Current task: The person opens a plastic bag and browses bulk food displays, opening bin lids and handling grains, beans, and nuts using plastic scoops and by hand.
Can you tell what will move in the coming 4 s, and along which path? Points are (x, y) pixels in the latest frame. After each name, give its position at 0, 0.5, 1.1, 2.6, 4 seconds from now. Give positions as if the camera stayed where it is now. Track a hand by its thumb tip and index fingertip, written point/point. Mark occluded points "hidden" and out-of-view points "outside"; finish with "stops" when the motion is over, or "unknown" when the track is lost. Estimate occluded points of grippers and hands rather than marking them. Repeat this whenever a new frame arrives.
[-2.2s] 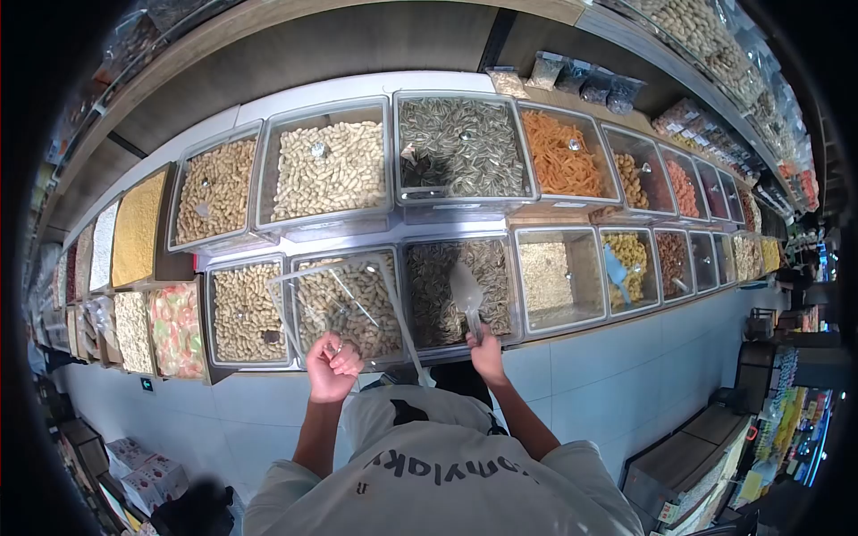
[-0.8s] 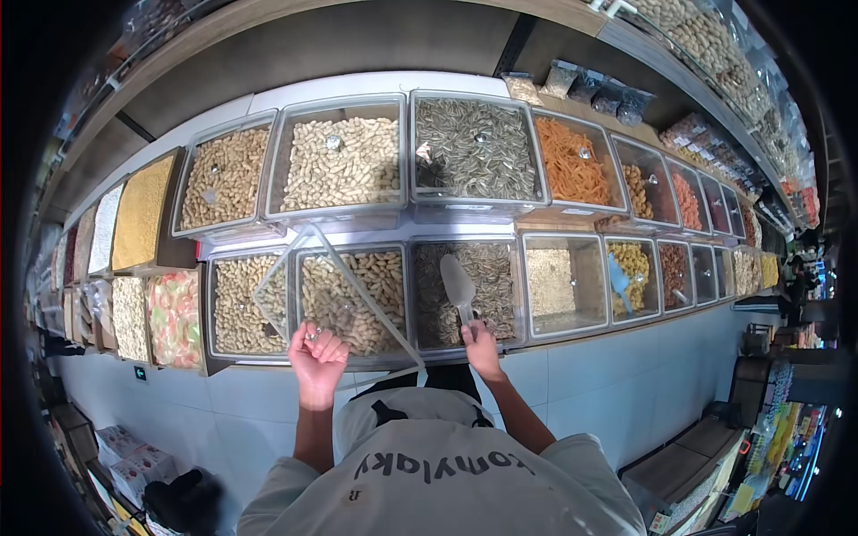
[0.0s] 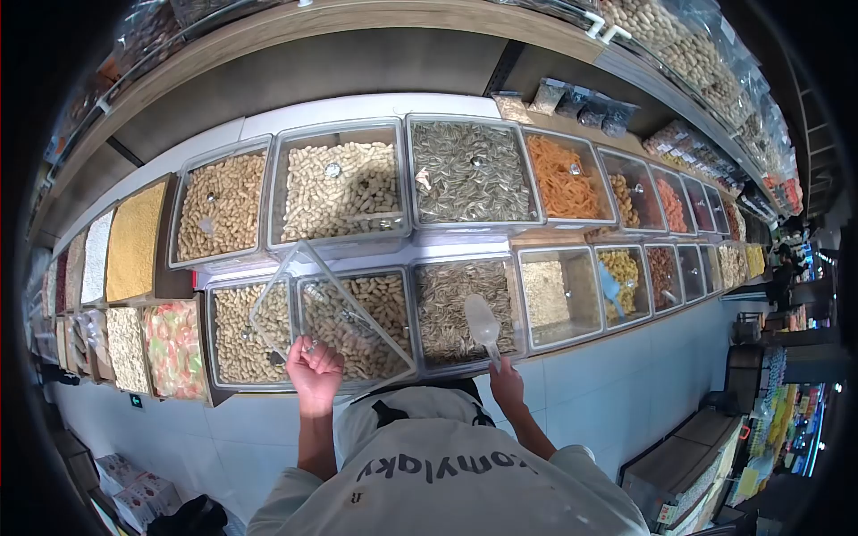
clear square bin lid: (328, 324) (350, 313) (347, 319) (441, 331) (468, 311)
translucent plastic scoop: (484, 326) (491, 339) (491, 339) (522, 343) (596, 337)
left hand: (299, 337)/(305, 349) (325, 325)/(331, 335) (324, 330)/(328, 340) (441, 325)/(443, 332) (479, 307)/(476, 314)
right hand: (491, 366)/(500, 362) (500, 379)/(506, 373) (525, 355)/(524, 359) (533, 378)/(517, 381) (600, 370)/(589, 371)

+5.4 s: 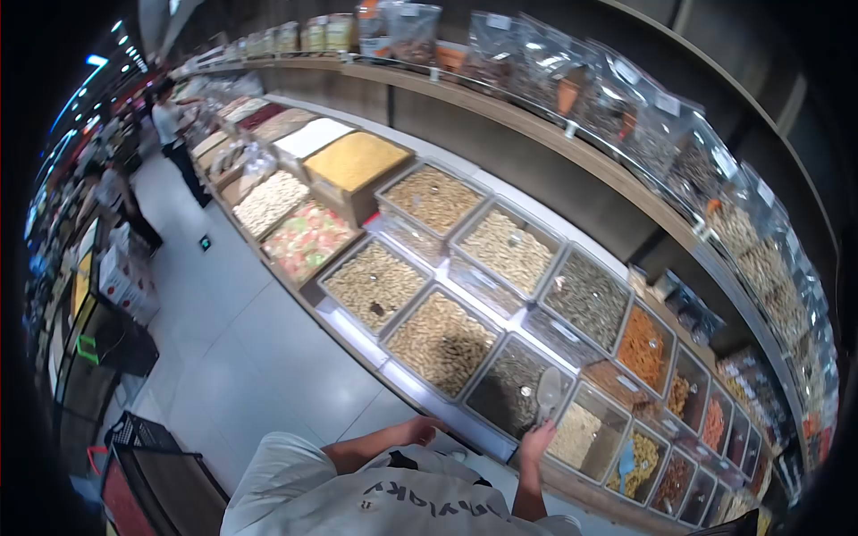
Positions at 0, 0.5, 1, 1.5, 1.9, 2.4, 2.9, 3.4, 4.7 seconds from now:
translucent plastic scoop: (548, 395) (528, 407) hidden hidden hidden hidden hidden hidden hidden
left hand: (439, 425)/(445, 431) (278, 465)/(281, 466) (293, 447)/(297, 455) (258, 449)/(260, 453) (237, 337)/(242, 349) (202, 356)/(204, 362) (181, 338)/(183, 343) (183, 320)/(184, 323) (181, 256)/(181, 259)
right hand: (537, 428)/(547, 419) (486, 420)/(507, 414) (366, 427)/(378, 424) (323, 363)/(330, 369) (312, 327)/(317, 329) (293, 329)/(298, 334) (227, 263)/(232, 268) (253, 287)/(257, 289) (236, 245)/(239, 248)

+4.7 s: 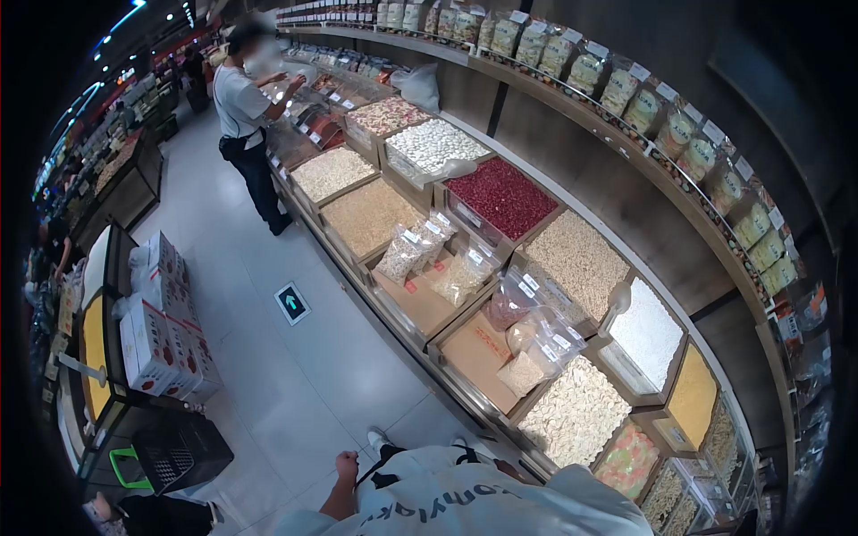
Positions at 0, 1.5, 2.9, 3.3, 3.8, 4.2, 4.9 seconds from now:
translucent plastic scoop: (453, 170) (455, 174) (501, 196) (524, 189) (494, 182) (498, 168) (543, 199)
left hand: (355, 450)/(357, 456) (275, 298)/(277, 303) (325, 273)/(324, 277) (328, 275)/(327, 277) (331, 274)/(331, 277) (331, 275)/(331, 279) (336, 266)/(336, 270)
right hand: (492, 454)/(493, 455) (440, 180)/(422, 175) (486, 199)/(499, 196) (511, 191)/(522, 189) (485, 185)/(494, 184) (489, 169)/(497, 168) (529, 200)/(540, 199)

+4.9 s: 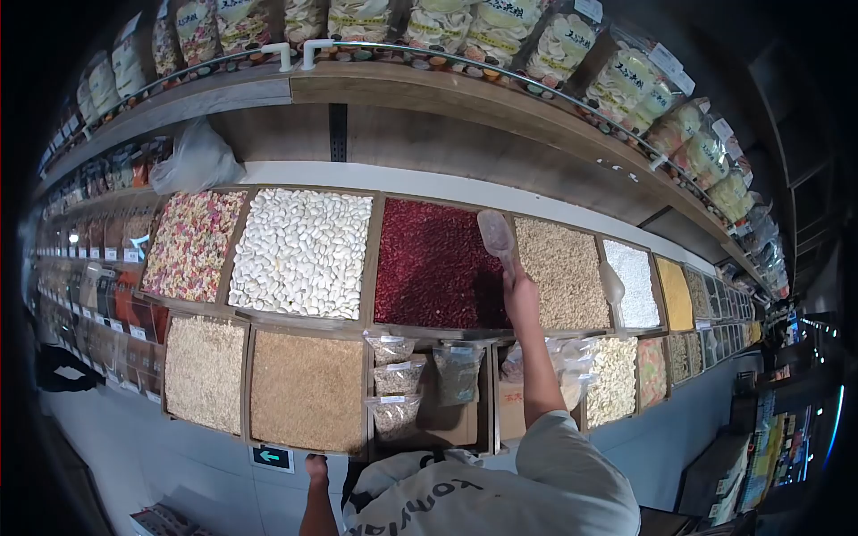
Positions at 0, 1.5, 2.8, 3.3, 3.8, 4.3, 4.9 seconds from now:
translucent plastic scoop: (499, 240) (506, 244) (484, 304) (419, 283) (223, 261) (256, 271) (285, 270)
left hand: (320, 452)/(323, 453) (322, 456)/(325, 456) (324, 469)/(325, 468) (306, 494)/(307, 493) (277, 517)/(280, 518) (213, 474)/(217, 475) (234, 461)/(238, 462)
right hand: (508, 274)/(516, 259) (526, 277)/(517, 279) (499, 347)/(502, 330) (437, 326)/(443, 310) (246, 290)/(244, 298) (275, 304)/(265, 309) (307, 319)/(299, 320)

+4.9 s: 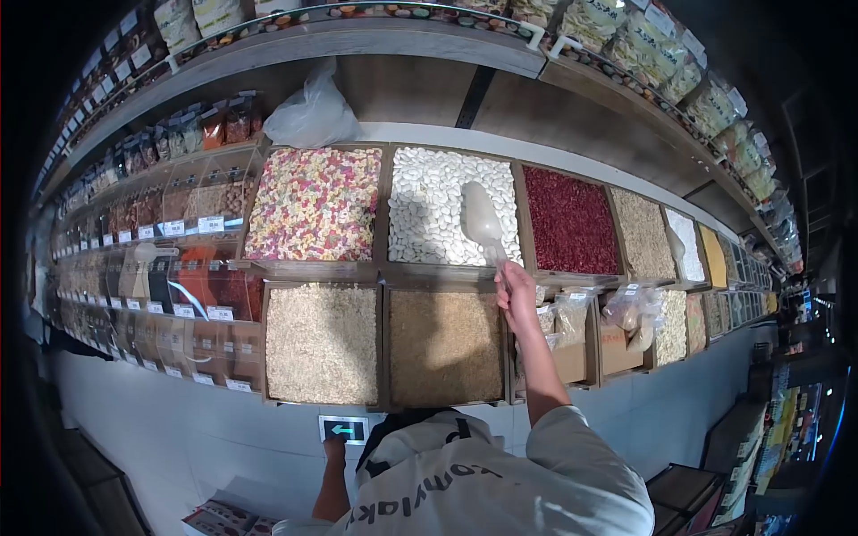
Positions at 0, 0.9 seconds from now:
translucent plastic scoop: (483, 221) (448, 220)
left hand: (342, 438)/(346, 438) (331, 410)/(331, 407)
right hand: (510, 264)/(499, 267) (477, 267)/(484, 248)

